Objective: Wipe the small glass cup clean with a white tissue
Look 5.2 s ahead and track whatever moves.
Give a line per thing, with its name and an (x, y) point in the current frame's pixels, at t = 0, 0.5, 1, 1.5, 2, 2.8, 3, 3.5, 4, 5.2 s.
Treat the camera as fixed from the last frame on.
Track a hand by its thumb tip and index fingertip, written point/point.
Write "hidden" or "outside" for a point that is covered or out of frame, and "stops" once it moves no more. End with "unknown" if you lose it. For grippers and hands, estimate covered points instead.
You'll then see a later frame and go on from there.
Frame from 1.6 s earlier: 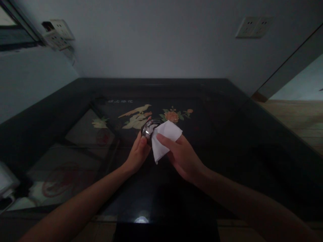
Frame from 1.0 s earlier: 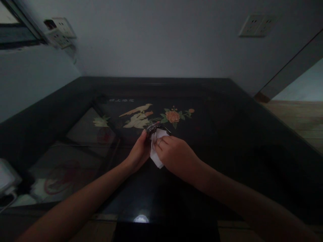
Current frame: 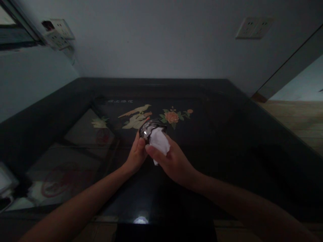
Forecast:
small clear glass cup: (152, 130) (154, 131) (154, 129) (151, 130) (156, 136) (151, 130) (151, 130) (153, 129) hidden (148, 123)
white tissue: (159, 143) (154, 146) (154, 140) (164, 141) (156, 151) (163, 141) (157, 143) (155, 144) (159, 129) (149, 138)
left hand: (143, 136)/(144, 123) (143, 125)/(154, 123) (143, 127)/(155, 123) (145, 137)/(147, 122) (149, 128)/(159, 129) (141, 131)/(151, 121) (139, 131)/(149, 121) (143, 126)/(154, 126) (144, 126)/(155, 123) (136, 125)/(152, 123)
right hand: (145, 146)/(144, 141) (155, 148)/(153, 147) (148, 146)/(145, 147) (159, 133)/(153, 136) (155, 153)/(152, 148) (162, 134)/(161, 129) (155, 137)/(149, 135) (156, 148)/(151, 150) (162, 137)/(148, 125) (153, 150)/(140, 137)

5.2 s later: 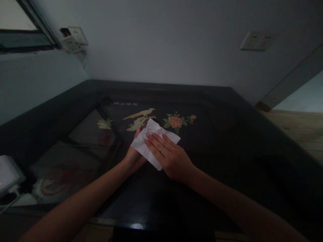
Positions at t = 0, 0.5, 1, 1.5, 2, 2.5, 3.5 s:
small clear glass cup: (152, 127) (154, 130) (156, 132) (158, 135) (161, 141) (167, 147) (169, 157)
white tissue: (153, 143) (156, 132) (155, 140) (190, 129) (187, 145) (185, 142) (179, 136)
left hand: (141, 129)/(157, 127) (148, 134)/(153, 126) unknown
right hand: (157, 155)/(145, 141) (162, 145)/(152, 130) (162, 153)/(149, 142) (197, 126)/(192, 121) (193, 137)/(189, 135) (195, 136)/(189, 133) (181, 164)/(170, 148)

